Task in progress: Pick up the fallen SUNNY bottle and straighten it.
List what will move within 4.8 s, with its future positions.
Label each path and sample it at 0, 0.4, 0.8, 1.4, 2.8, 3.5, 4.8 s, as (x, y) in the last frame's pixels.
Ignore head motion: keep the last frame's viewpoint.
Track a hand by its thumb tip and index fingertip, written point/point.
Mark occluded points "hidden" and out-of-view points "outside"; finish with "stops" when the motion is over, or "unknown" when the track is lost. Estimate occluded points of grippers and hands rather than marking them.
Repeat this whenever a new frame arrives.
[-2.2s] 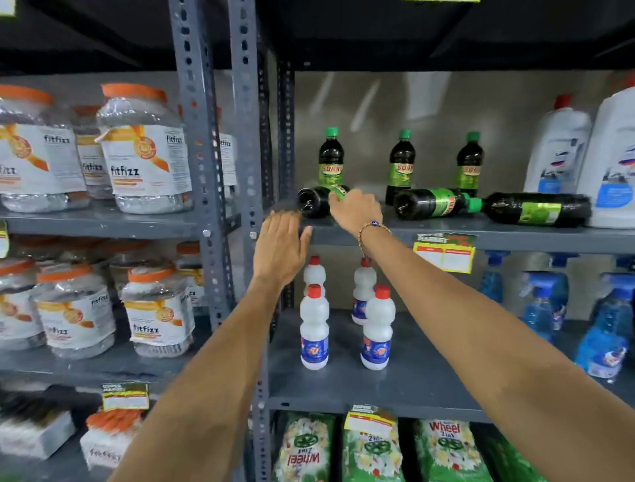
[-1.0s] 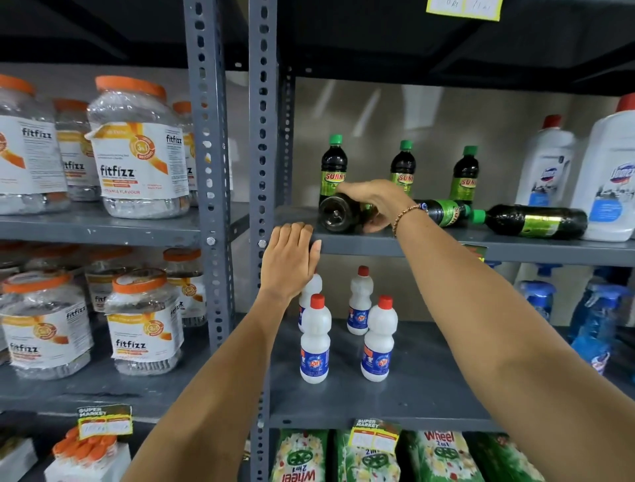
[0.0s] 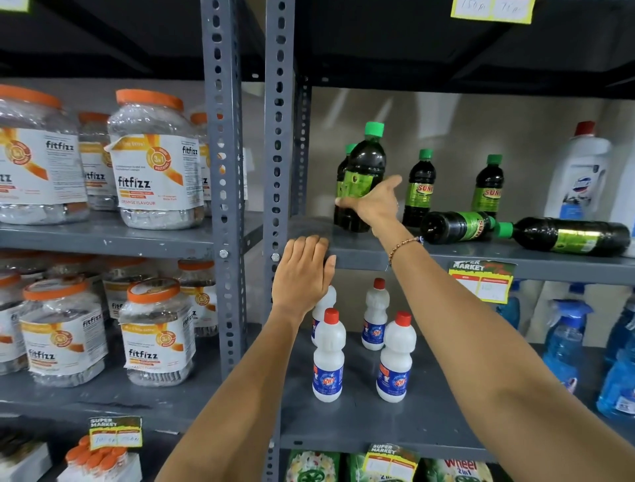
dark SUNNY bottle with green cap: (362, 181) (356, 191) stops
left hand: (328, 252)/(317, 243) (329, 252)/(319, 245) (329, 251)/(319, 243) (329, 251)/(318, 242) (333, 241)/(326, 239) (352, 226)/(343, 219) (400, 218)/(394, 209)
right hand: (335, 199)/(377, 187) (332, 210)/(374, 198) (337, 219)/(372, 202) (339, 221)/(370, 207) (343, 226)/(371, 213) (355, 226)/(359, 223) (444, 179)/(457, 198)

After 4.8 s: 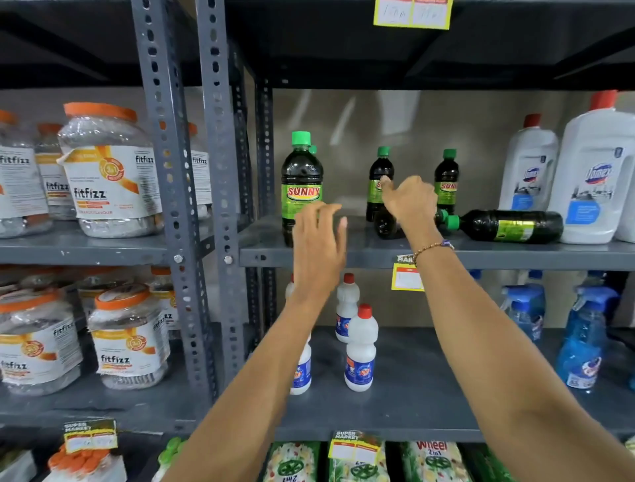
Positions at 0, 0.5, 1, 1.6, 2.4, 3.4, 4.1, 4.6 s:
dark SUNNY bottle with green cap: (407, 222) (420, 226) (428, 221) (395, 191) (394, 191) (397, 191) stops
left hand: (339, 218)/(335, 209) (366, 257)/(352, 245) (364, 258)/(352, 246) (363, 259)/(351, 246) (364, 259)/(352, 247) (362, 259)/(351, 246) (365, 260)/(353, 247) (376, 206)/(359, 192)
right hand: (387, 177)/(403, 195) (398, 204)/(414, 212) (411, 227)/(424, 220) (375, 204)/(402, 193) (382, 226)/(418, 202) (380, 227)/(408, 209) (383, 230)/(404, 213) (407, 218)/(415, 211)

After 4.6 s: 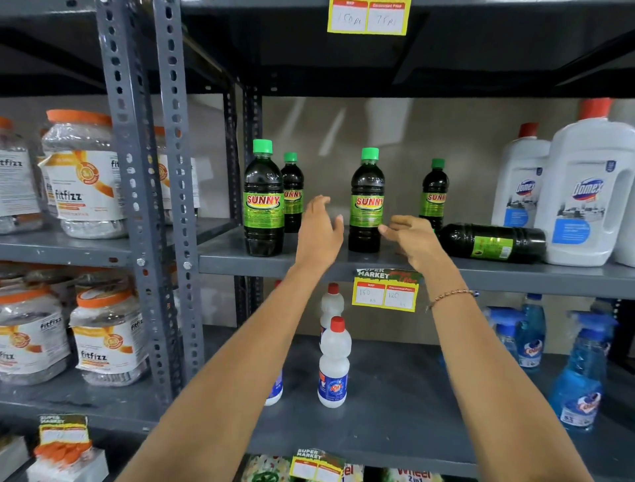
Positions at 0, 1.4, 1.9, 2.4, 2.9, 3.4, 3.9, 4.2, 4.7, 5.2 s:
dark SUNNY bottle with green cap: (489, 244) (489, 244) (489, 244) (473, 242) (488, 211) (471, 207) (467, 207) (466, 206) (466, 206) (460, 206)
left hand: (341, 216)/(327, 201) (360, 248)/(355, 232) (394, 256)/(389, 230) (439, 278)/(421, 260) stops
right hand: (378, 230)/(392, 222) (383, 243)/(379, 236) (434, 232)/(435, 215) (473, 259)/(486, 208) (483, 219)/(493, 208) (455, 231)/(479, 212) (455, 242)/(475, 221) (452, 244)/(470, 225) (451, 245)/(464, 227) (453, 248)/(465, 229)

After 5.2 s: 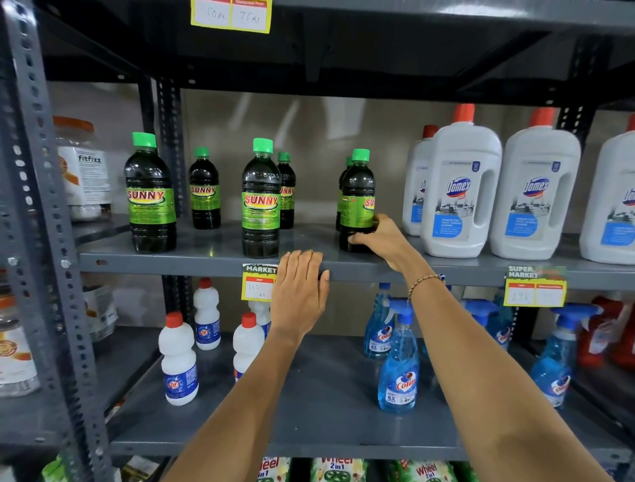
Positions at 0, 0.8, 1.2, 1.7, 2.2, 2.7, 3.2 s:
left hand: (323, 271)/(314, 257) (323, 270)/(315, 258) (340, 231)/(330, 210) (356, 250)/(345, 231) (360, 254)/(345, 230) (254, 216)/(222, 206) (256, 234)/(246, 225)
right hand: (347, 242)/(363, 224) (337, 241)/(356, 227) (357, 235)/(368, 221) (361, 241)/(364, 229) (365, 244)/(369, 232) (296, 221)/(300, 213) (268, 243)/(275, 231)

